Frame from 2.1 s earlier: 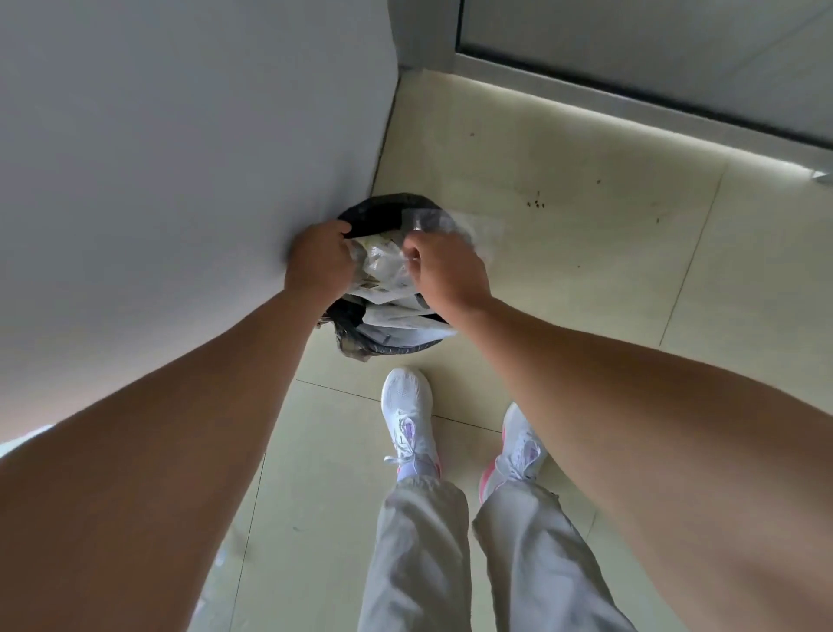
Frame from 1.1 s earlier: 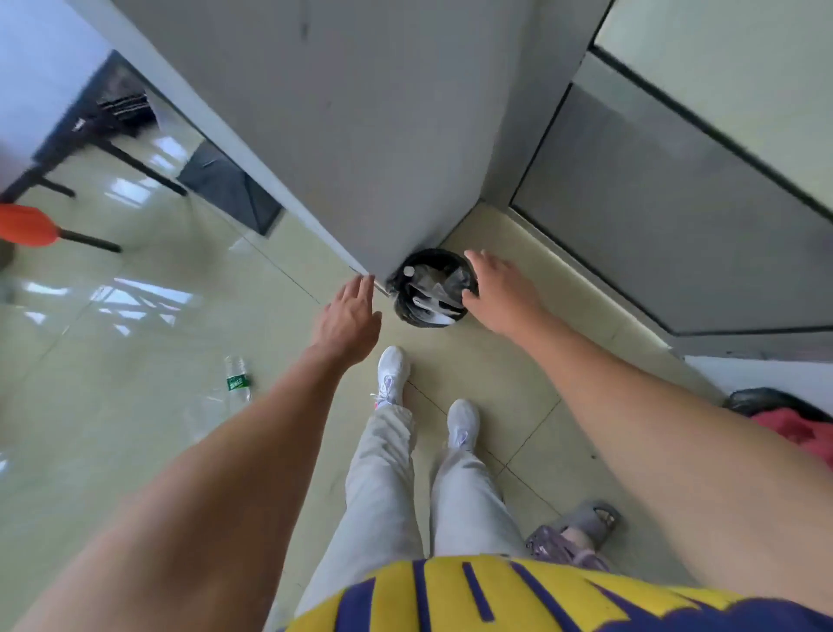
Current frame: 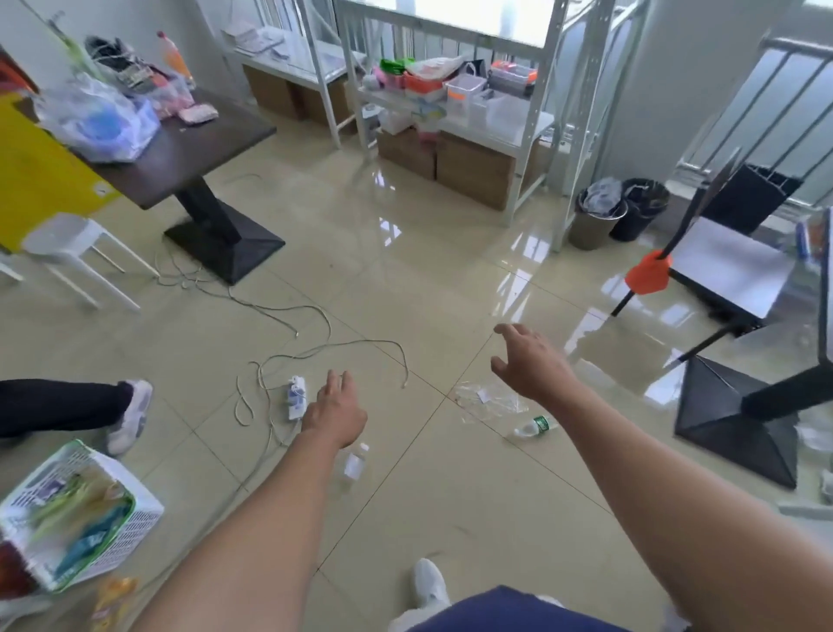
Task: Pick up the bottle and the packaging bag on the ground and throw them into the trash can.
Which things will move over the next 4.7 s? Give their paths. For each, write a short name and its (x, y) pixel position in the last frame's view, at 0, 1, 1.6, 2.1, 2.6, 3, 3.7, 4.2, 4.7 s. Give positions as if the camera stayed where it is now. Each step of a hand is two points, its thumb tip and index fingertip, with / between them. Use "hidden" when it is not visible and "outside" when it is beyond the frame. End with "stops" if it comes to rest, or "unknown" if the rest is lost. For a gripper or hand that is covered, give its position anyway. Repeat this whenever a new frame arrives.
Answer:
clear bottle with green label: (531, 427) (531, 427) (531, 427) (531, 427) (531, 427) (539, 424) (554, 444) (619, 466) (705, 611)
flat transparent plastic bag: (487, 400) (487, 400) (487, 400) (487, 400) (487, 400) (495, 396) (526, 386) (571, 367) (671, 476)
left hand: (357, 409)/(344, 371) (379, 202)/(380, 179) (501, 225)/(535, 216) (521, 287)/(540, 285) (505, 376)/(521, 377) (488, 401)/(517, 391) (529, 378)/(529, 376) (597, 365)/(598, 364) (720, 486)/(732, 489)
right hand: (496, 357)/(500, 326) (460, 187)/(465, 181) (533, 279)/(550, 286) (558, 341)/(567, 350) (521, 399)/(531, 406) (532, 411)/(548, 426) (550, 430)/(551, 447) (610, 436)/(612, 473) (682, 575)/outside

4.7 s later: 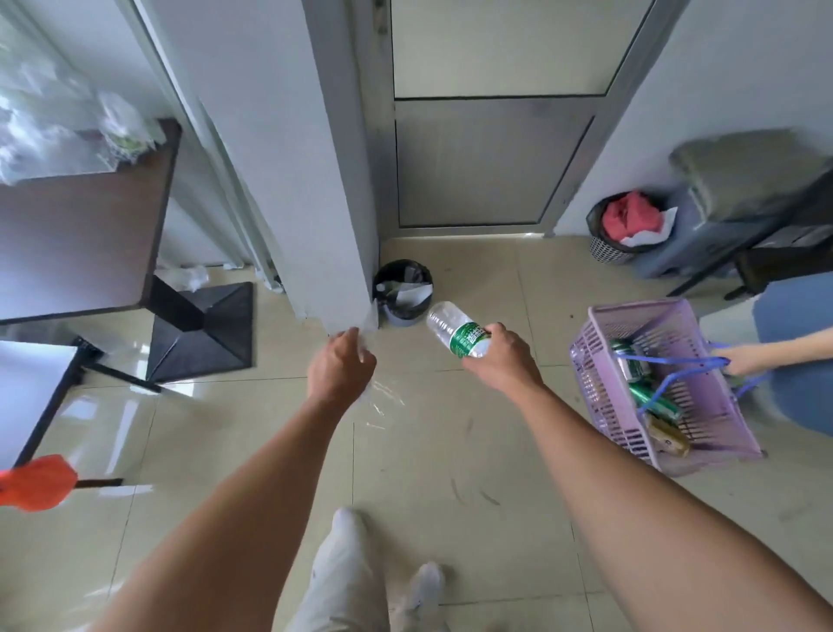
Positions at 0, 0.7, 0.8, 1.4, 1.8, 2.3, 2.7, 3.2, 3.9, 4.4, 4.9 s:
clear bottle with green label: (462, 334) (464, 235) (459, 234) (433, 246) (414, 269) stops
flat transparent plastic bag: (371, 384) (415, 257) (414, 253) (404, 268) (403, 266) (403, 266) (403, 266) hidden hidden hidden hidden
left hand: (363, 352)/(357, 342) (402, 256)/(401, 253) (404, 254)/(402, 248) (414, 282)/(400, 266) (390, 277)/(389, 265) (409, 263)/(397, 252) (452, 212)/(446, 189) (540, 275)/(569, 244) outside outside outside
right hand: (463, 358)/(485, 334) (471, 230)/(476, 219) (466, 228)/(470, 218) (442, 245)/(442, 237) (420, 266)/(415, 259) (435, 246)/(431, 237) (481, 179)/(486, 162) (621, 259)/(657, 250) outside outside outside

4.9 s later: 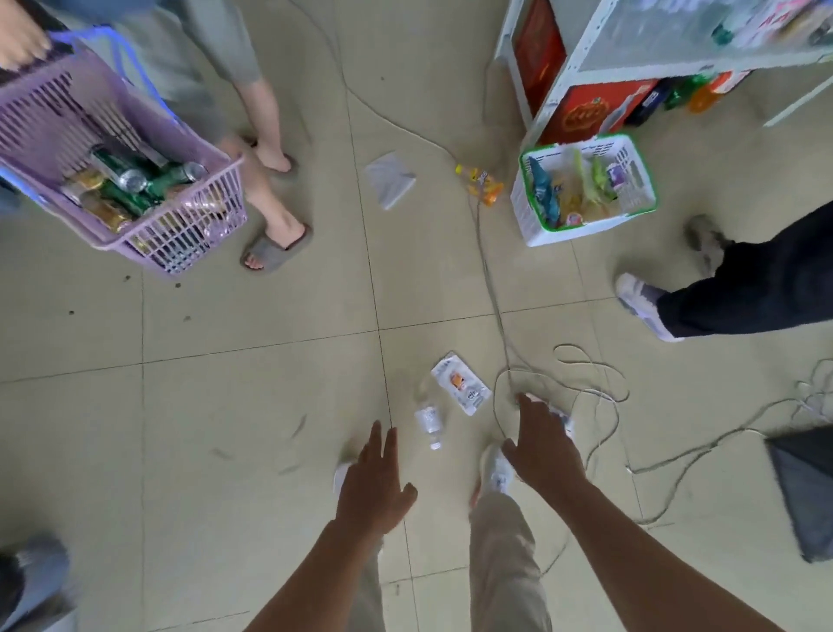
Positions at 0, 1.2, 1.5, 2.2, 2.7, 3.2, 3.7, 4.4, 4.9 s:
clear bottle with white label: (429, 418) (409, 412) (388, 421) outside outside outside outside outside outside
white pouch with orange picture: (461, 383) (451, 380) (442, 375) (121, 580) outside outside outside outside outside
left hand: (410, 479)/(391, 422) (424, 414)/(398, 413) (405, 427)/(375, 423) outside outside outside outside outside outside
right hand: (512, 440)/(521, 396) (457, 380)/(463, 373) (447, 371)/(451, 366) (112, 591)/(116, 566) outside outside outside outside outside

